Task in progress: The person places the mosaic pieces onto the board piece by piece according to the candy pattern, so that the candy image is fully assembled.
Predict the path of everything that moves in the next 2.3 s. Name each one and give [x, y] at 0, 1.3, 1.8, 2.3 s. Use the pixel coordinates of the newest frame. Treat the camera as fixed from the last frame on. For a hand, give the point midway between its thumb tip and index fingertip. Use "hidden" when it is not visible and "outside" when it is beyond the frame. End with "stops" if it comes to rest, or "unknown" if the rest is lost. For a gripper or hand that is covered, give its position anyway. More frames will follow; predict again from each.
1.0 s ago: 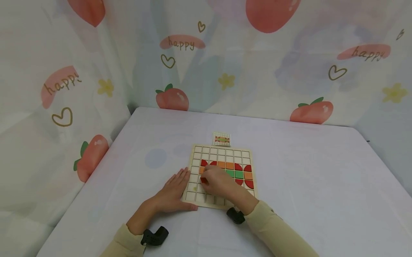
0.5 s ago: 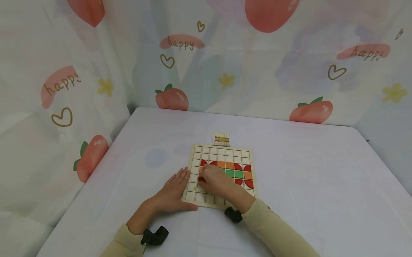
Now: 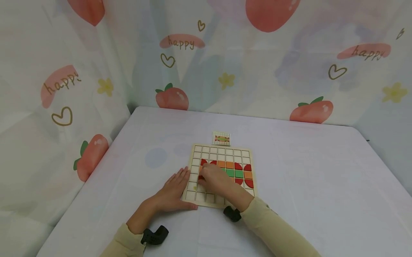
right hand: [207, 181] [259, 170] [298, 171] unknown

